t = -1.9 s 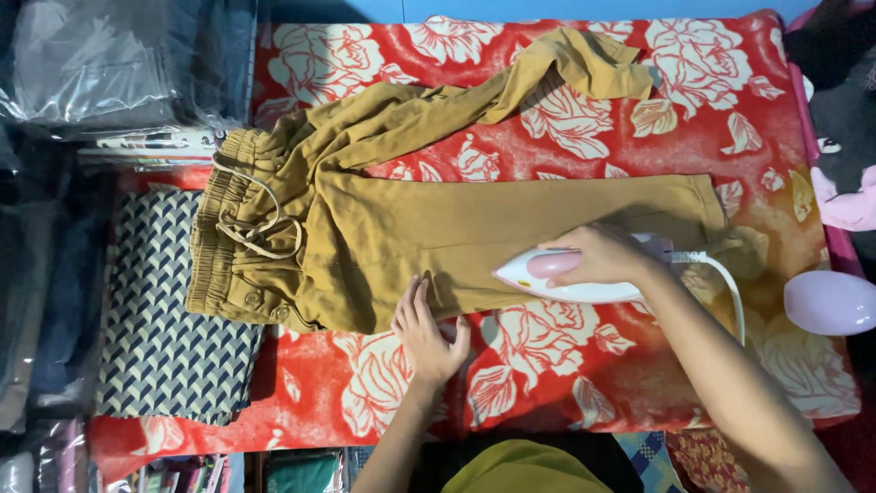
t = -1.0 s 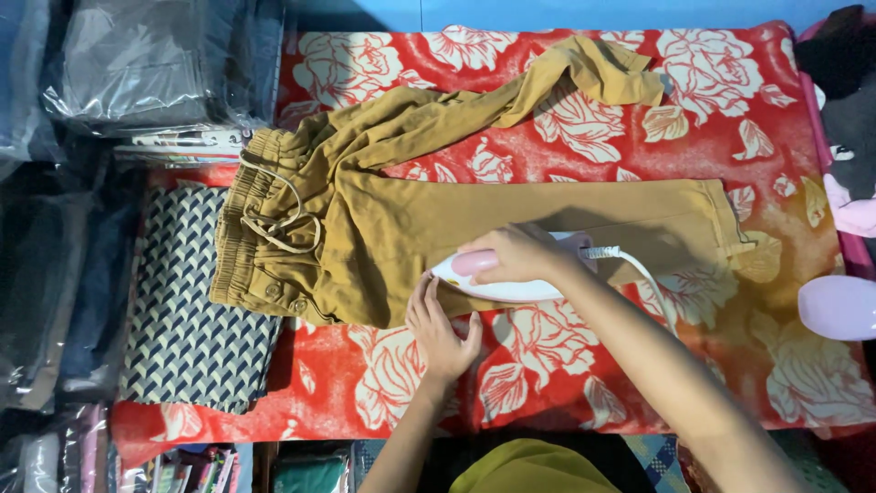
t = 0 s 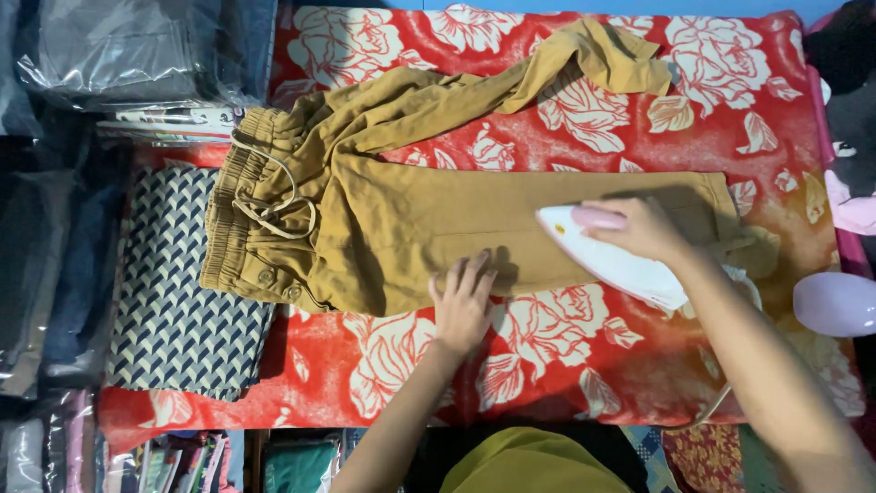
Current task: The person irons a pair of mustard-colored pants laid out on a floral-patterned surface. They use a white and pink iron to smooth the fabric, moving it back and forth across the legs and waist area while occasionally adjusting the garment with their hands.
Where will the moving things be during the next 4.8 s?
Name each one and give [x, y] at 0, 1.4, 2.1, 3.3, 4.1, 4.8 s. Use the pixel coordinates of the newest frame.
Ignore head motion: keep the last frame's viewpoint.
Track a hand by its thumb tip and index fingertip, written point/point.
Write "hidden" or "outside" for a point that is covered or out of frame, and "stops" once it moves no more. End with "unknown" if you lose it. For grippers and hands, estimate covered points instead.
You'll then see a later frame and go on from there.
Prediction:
white and pink iron: [623, 256] [533, 279] [495, 278] [513, 246] [493, 267] [569, 216]
left hand: [486, 302]/[496, 270] [407, 302]/[406, 283] [379, 320]/[386, 283] [383, 327]/[384, 277] [399, 321]/[384, 274] [404, 321]/[383, 275]
right hand: [586, 239]/[584, 210] [497, 296]/[486, 264] [453, 294]/[446, 263] [476, 258]/[468, 227] [436, 280]/[441, 255] [523, 207]/[523, 183]

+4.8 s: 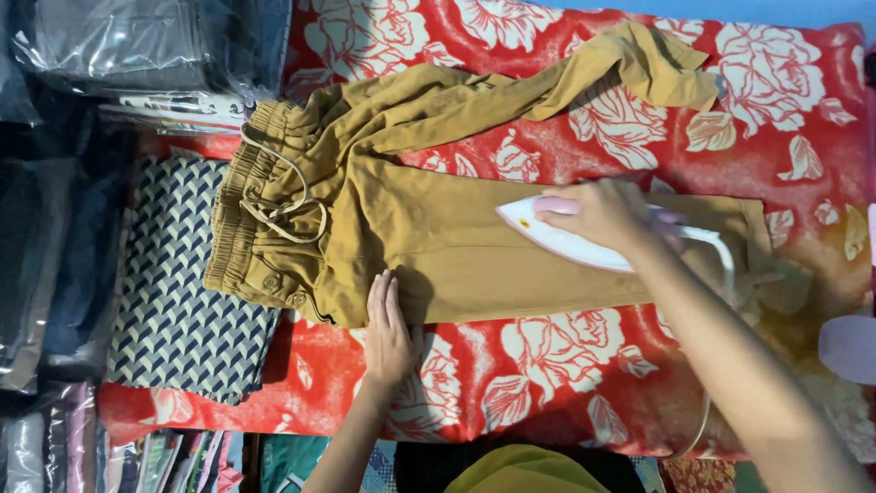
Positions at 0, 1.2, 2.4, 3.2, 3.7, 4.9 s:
white and pink iron: [591, 230] [648, 309] [642, 374] [642, 374] [642, 374] [669, 260]
mustard drawstring pants: [438, 200] [438, 200] [512, 188] [510, 199] [527, 218] [530, 205]
left hand: [411, 326]/[393, 279] [440, 313]/[442, 270] [485, 305]/[493, 277] [349, 267]/[327, 289] [349, 291]/[322, 321] [364, 283]/[331, 301]
right hand: [544, 219]/[546, 193] [604, 284]/[609, 259] [871, 149]/outside [832, 183]/[838, 188] [780, 227]/[813, 229] [634, 249]/[658, 246]

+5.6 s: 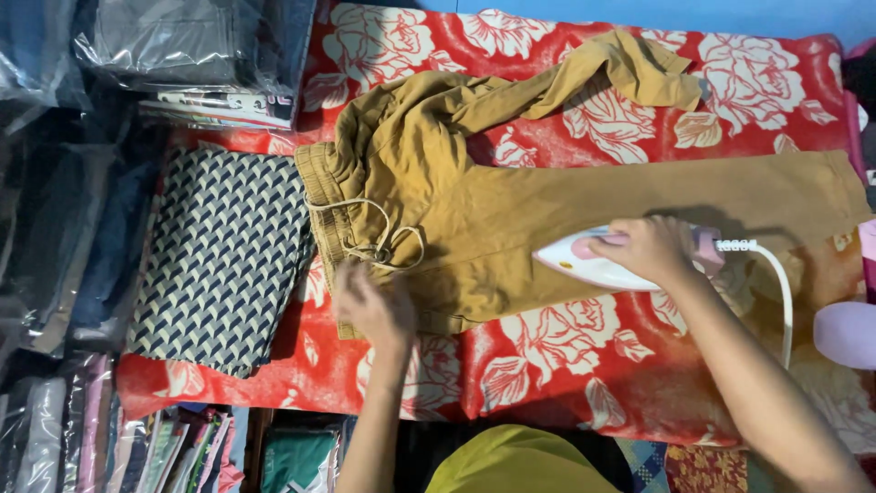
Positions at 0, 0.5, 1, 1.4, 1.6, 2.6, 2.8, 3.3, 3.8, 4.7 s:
white and pink iron: [627, 255] [614, 263] [586, 267] [566, 263] [565, 260] [489, 274] [470, 279] [519, 265] [609, 259] [569, 257]
left hand: [396, 268]/[374, 266] [497, 304]/[480, 260] [489, 304]/[476, 266] [457, 302]/[455, 281] [401, 291]/[375, 279] [355, 280]/[347, 298] stops
right hand: [591, 245]/[619, 244] [573, 261]/[596, 252] [538, 266]/[566, 262] [520, 256]/[551, 255] [525, 259]/[554, 258] [437, 281]/[468, 273] [415, 284]/[444, 274] [471, 275]/[496, 264] [571, 266]/[596, 256] [523, 265]/[554, 258]

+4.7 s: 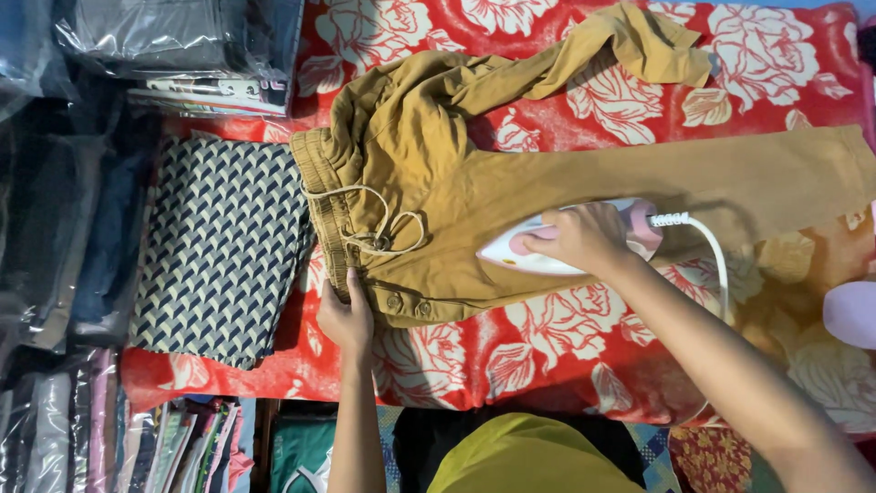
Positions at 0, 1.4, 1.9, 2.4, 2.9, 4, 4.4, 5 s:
white and pink iron: [571, 238] [504, 257] [718, 230] [703, 208] [698, 190] [571, 173] [563, 175] [564, 179]
left hand: [354, 268]/[347, 291] [356, 270]/[345, 292] [488, 245]/[482, 230] [506, 196]/[498, 160] [474, 153]/[460, 152] [464, 180]/[459, 148] [461, 177]/[449, 146] [463, 175]/[452, 144]
right hand: [524, 247]/[555, 239] [450, 273]/[475, 258] [685, 203]/[710, 208] [673, 201]/[706, 195] [661, 172]/[698, 173] [523, 153]/[556, 148] [512, 157]/[541, 150] [514, 161]/[542, 156]

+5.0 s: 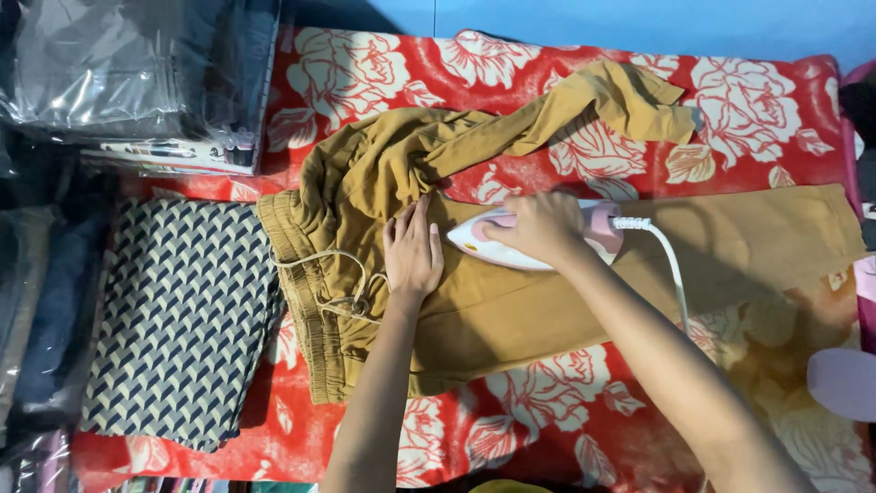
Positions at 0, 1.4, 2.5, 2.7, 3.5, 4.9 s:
white and pink iron: [537, 234] [618, 250] [628, 244] [628, 244] [582, 256] [489, 233]
left hand: [434, 226]/[423, 193] [494, 212]/[464, 208] [291, 311]/[285, 322] [286, 310]/[285, 320] [312, 296]/[278, 311] [295, 279]/[287, 294]
right hand: [484, 219]/[514, 212] [583, 228]/[614, 227] [496, 195]/[495, 191] [498, 196]/[502, 185] [555, 244]/[585, 246] [450, 224]/[481, 224]

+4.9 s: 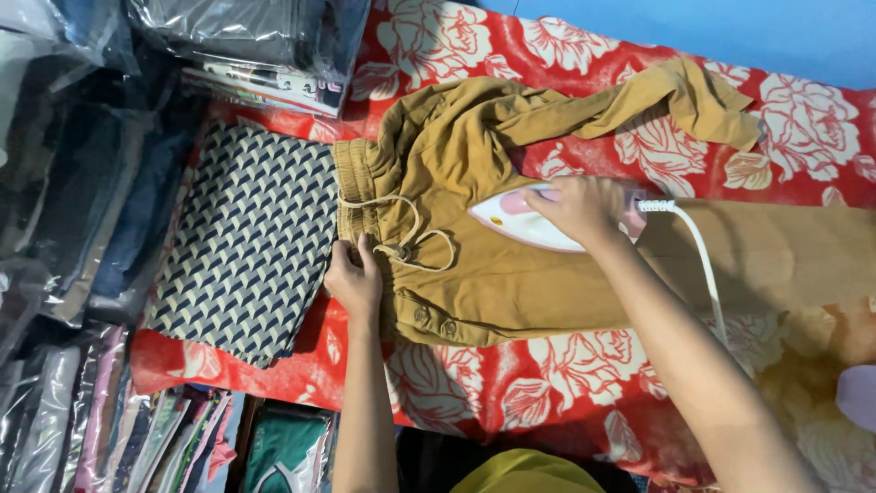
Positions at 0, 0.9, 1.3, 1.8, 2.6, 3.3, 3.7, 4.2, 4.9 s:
white and pink iron: [557, 215] [495, 230] [549, 218] [658, 220] [563, 212] [683, 244] [636, 252] [606, 267] [518, 275]
left hand: [364, 236]/[354, 250] [362, 236]/[351, 249] [363, 236]/[354, 251] [364, 236]/[354, 250] [361, 237]/[353, 251] [367, 252]/[359, 272] stops
right hand: [527, 198]/[556, 202] [456, 230]/[482, 221] [517, 207]/[543, 201] [632, 193]/[656, 194] [533, 196]/[560, 197] [663, 213]/[686, 223] [615, 240]/[646, 246] [582, 262]/[615, 264] [482, 278]/[516, 274]

